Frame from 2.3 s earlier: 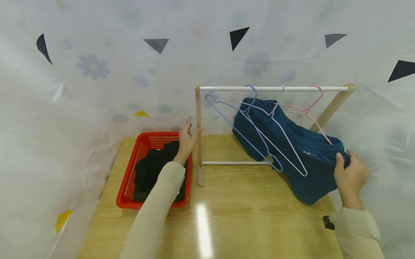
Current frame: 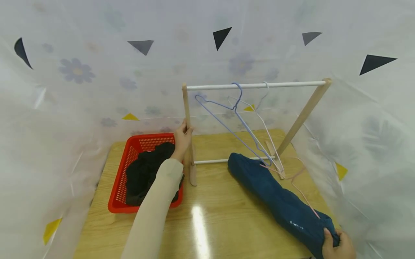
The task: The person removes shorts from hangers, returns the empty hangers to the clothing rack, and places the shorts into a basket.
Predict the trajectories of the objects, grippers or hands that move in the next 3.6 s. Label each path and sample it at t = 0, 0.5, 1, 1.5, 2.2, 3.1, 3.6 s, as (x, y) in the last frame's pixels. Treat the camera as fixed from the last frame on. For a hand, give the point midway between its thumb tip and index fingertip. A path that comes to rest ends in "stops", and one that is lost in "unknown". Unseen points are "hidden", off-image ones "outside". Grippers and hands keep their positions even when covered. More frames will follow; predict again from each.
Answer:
blue shorts: (281, 201) (276, 201) (249, 184) (233, 173) (221, 178) (214, 185) (203, 190)
pink hanger: (291, 186) (278, 184) (254, 156) (230, 149) (200, 145) (193, 144) (208, 152)
left hand: (193, 122) (190, 126) (210, 150) (203, 149) (175, 147) (171, 150) (184, 153)
right hand: (335, 231) (328, 223) (310, 180) (287, 163) (297, 156) (283, 175) (268, 180)

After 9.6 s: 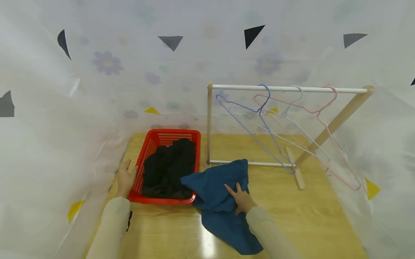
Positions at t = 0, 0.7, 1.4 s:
blue shorts: (224, 201) (230, 203) (221, 173)
left hand: (135, 163) (135, 176) (134, 178)
right hand: (233, 200) (244, 203) (236, 172)

